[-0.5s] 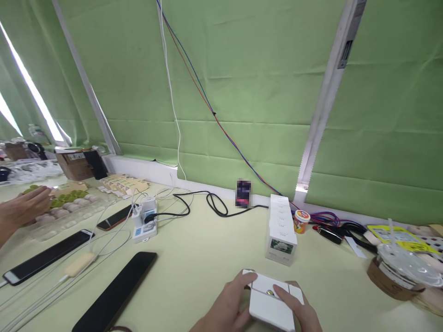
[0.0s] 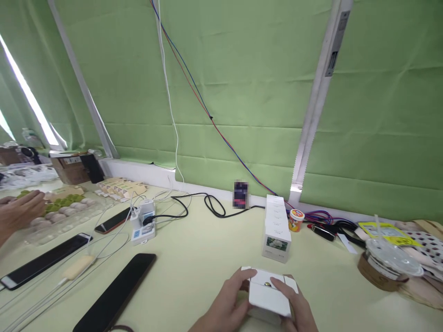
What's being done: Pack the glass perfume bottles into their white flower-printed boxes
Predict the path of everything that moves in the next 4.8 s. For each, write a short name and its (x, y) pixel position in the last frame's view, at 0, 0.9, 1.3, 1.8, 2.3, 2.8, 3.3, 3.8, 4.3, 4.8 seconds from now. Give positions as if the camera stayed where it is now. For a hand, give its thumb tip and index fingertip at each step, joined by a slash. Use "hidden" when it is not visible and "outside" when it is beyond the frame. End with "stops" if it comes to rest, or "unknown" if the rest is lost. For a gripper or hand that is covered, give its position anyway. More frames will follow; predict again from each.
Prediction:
white perfume box with pink flower print: (270, 297) (269, 312) (268, 296) (268, 297) (269, 298) (269, 298) (267, 294) (279, 312) (286, 323) (285, 327)
left hand: (253, 303)/(256, 274) (264, 311)/(254, 276) (255, 297)/(257, 278) (255, 301)/(248, 273) (254, 304)/(260, 281) (256, 304)/(258, 276) (256, 299)/(246, 270) (264, 329)/(271, 308) outside/(274, 327) outside
right hand: (281, 303)/(272, 282) (283, 280)/(276, 284) (291, 301)/(291, 279) (291, 294)/(293, 290) (292, 297)/(288, 283) (291, 299)/(278, 286) (291, 296)/(278, 283) (300, 318)/(281, 295) (293, 300)/(286, 306) (291, 298)/(290, 308)

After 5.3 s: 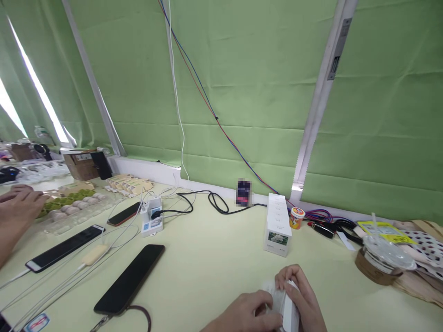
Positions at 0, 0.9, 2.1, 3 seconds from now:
white perfume box with pink flower print: (283, 309) (282, 308) (281, 310) (270, 297)
right hand: (286, 278)/(286, 284) (284, 278)/(284, 284) (284, 276)/(283, 280) (282, 271)/(277, 260)

